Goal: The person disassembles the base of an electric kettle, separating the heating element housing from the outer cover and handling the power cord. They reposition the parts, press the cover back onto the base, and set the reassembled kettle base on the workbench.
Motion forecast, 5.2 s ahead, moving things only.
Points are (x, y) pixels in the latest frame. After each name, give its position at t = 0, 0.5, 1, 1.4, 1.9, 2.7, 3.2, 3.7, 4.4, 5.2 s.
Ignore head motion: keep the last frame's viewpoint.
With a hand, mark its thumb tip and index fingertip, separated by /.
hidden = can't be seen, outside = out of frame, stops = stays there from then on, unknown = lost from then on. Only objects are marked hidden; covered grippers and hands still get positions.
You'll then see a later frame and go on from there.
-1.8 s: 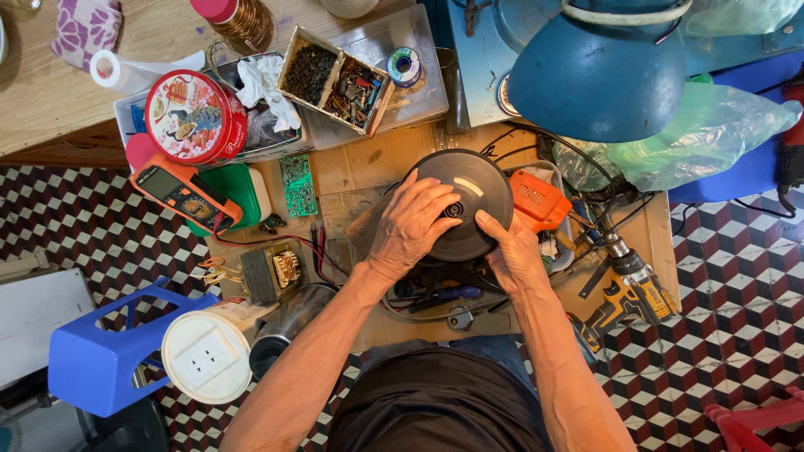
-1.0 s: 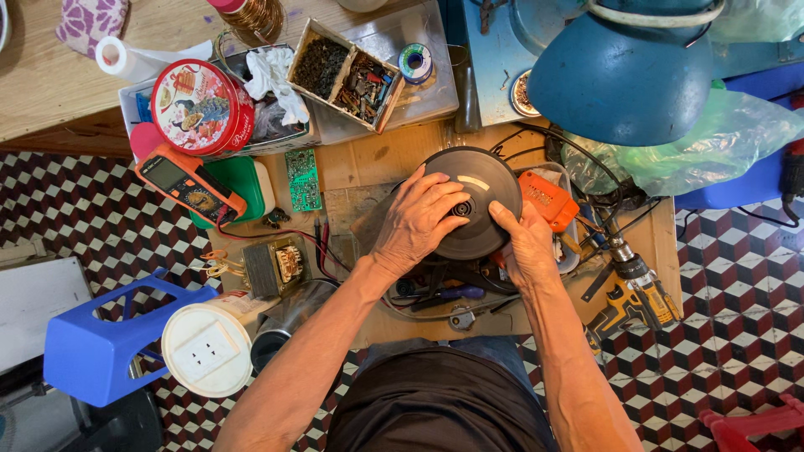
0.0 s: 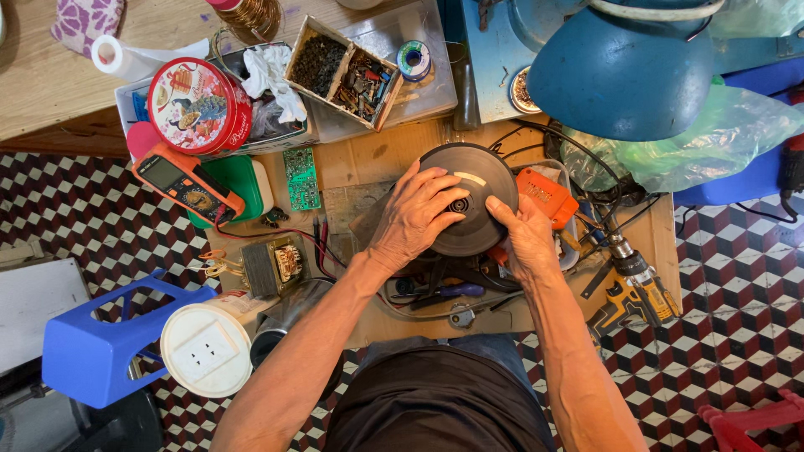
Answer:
left hand: (462, 219)/(464, 194) (461, 219)/(464, 196) (463, 223)/(462, 183) (460, 223)/(461, 181) (436, 196)/(434, 158) (443, 205)/(439, 161) (443, 205)/(435, 156) (462, 222)/(459, 194) stops

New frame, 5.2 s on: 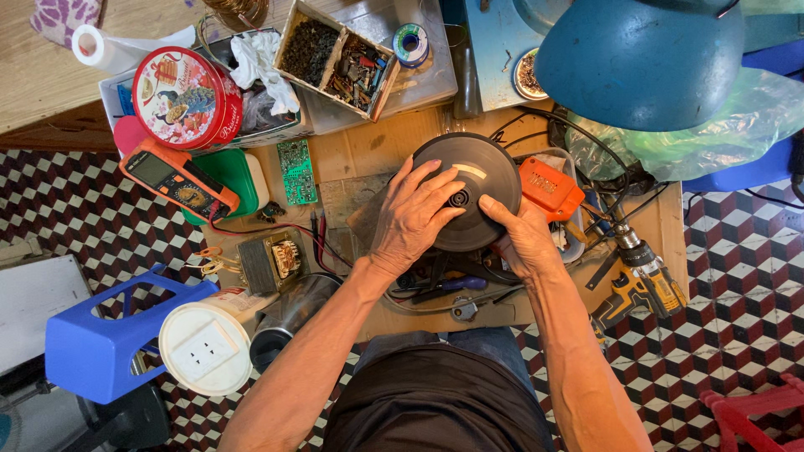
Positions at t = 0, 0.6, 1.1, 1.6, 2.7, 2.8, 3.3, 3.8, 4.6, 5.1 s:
left hand: (458, 213)/(460, 185) (458, 212)/(459, 184) (460, 211)/(459, 184) (459, 212)/(462, 184) (461, 212)/(460, 186) (459, 212)/(458, 185) (461, 214)/(460, 184) (457, 230)/(447, 172) (465, 215)/(454, 194) (464, 214)/(451, 189)
right hand: (488, 201)/(480, 190) (486, 200)/(490, 187) (488, 201)/(499, 188) (491, 199)/(497, 190) (496, 195)/(498, 188) (495, 195)/(498, 189) (495, 196)/(500, 193) (494, 195)/(501, 194) (495, 197)/(499, 191) (492, 195)/(497, 189)

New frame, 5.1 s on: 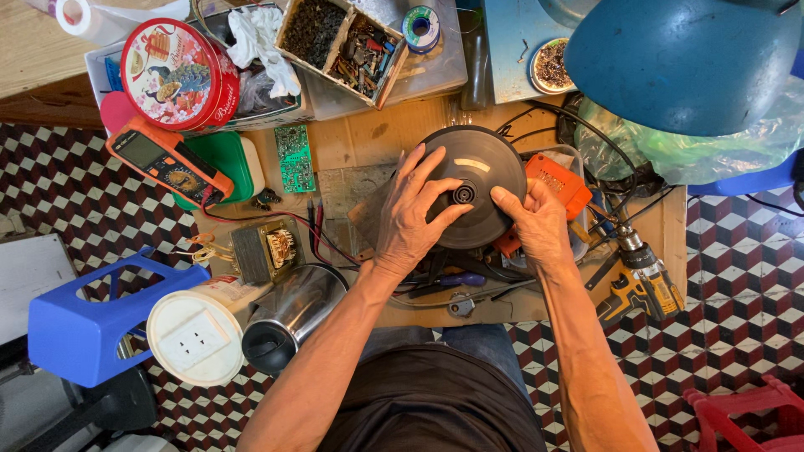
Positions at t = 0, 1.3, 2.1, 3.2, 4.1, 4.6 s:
round black kettle base with power cord: (465, 187) (472, 176) (458, 182) (454, 182) (450, 188) (447, 186)
left hand: (469, 209)/(458, 183) (439, 248)/(445, 243) (437, 233)/(434, 251) (432, 231)/(432, 246) (436, 247)/(442, 251) (431, 249)/(433, 242)
right hand: (497, 191)/(503, 184) (513, 174)/(508, 172) (498, 182)/(504, 176) stops

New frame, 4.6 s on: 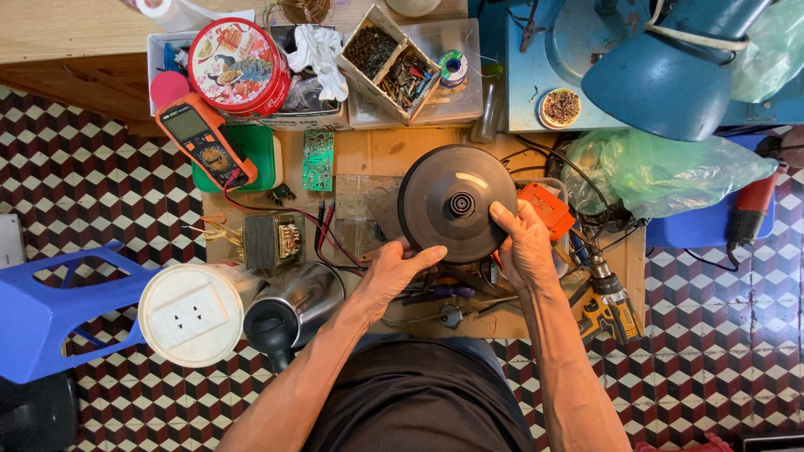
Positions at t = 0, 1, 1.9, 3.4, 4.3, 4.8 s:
round black kettle base with power cord: (457, 203) (458, 211) (457, 230) (463, 219) (461, 243) (474, 255)
left hand: (441, 252)/(438, 252) (446, 214)/(448, 213) (432, 262)/(455, 239) (392, 221)/(394, 226) (400, 260)/(413, 263) (413, 273)/(426, 274)
right hand: (500, 208)/(501, 202) (497, 214)/(490, 200) (483, 223)/(480, 211) (491, 217)/(489, 192) (487, 234)/(482, 206) (498, 248)/(495, 212)

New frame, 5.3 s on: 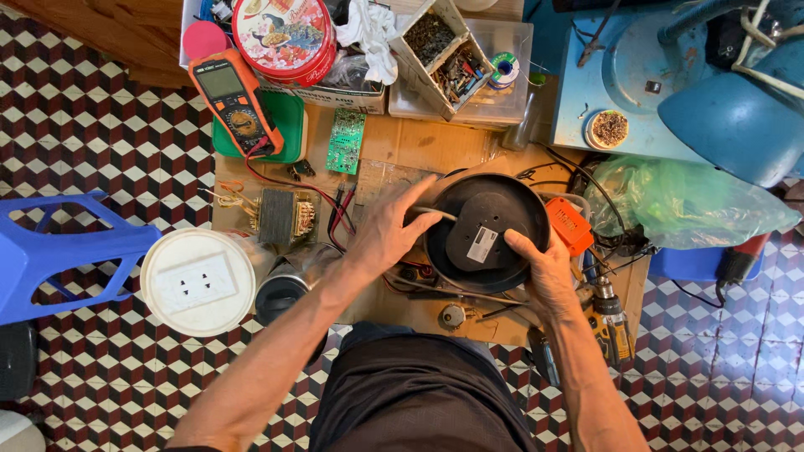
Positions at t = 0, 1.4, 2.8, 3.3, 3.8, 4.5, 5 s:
round black kettle base with power cord: (487, 234) (475, 220) (472, 229) (474, 226) (469, 231) (468, 218) (468, 218)
left hand: (440, 216)/(430, 179) (450, 183)/(449, 185) (438, 189)/(434, 191) (442, 179)/(437, 187) (437, 182)/(436, 188) (432, 174)/(434, 176) (434, 168)/(433, 172)
right hand: (511, 239)/(514, 215) (450, 199)/(455, 187) (448, 186)/(457, 198) (447, 189)/(454, 191) (441, 197)/(447, 196) (438, 184)/(443, 182) (437, 187)/(443, 182)

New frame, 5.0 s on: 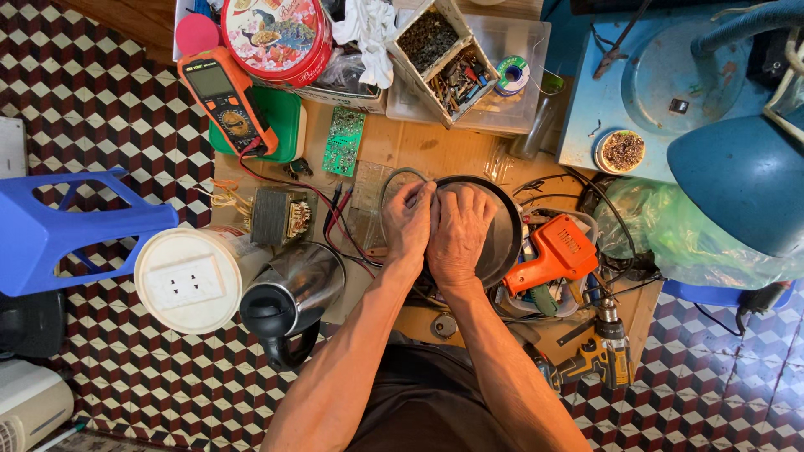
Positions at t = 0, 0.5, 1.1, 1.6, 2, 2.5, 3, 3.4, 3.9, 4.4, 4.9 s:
left hand: (433, 177)/(433, 180) (432, 183)/(432, 183) (432, 188)/(432, 178) (434, 190)/(436, 176) (445, 201)/(441, 189) (475, 227)/(467, 204) (473, 229)/(465, 211) (444, 208)/(457, 189) (448, 184)/(460, 187) (443, 177)/(460, 175) (439, 189)/(450, 202)
right hand: (434, 200)/(440, 194) (453, 190)/(459, 177) (443, 193)/(446, 185) (446, 188)/(458, 172) (458, 202)/(464, 190) (458, 216)/(463, 202) (456, 226)/(454, 211) (452, 221)/(451, 203) (451, 205)/(457, 193) (450, 202)/(454, 189) (470, 198)/(466, 185)

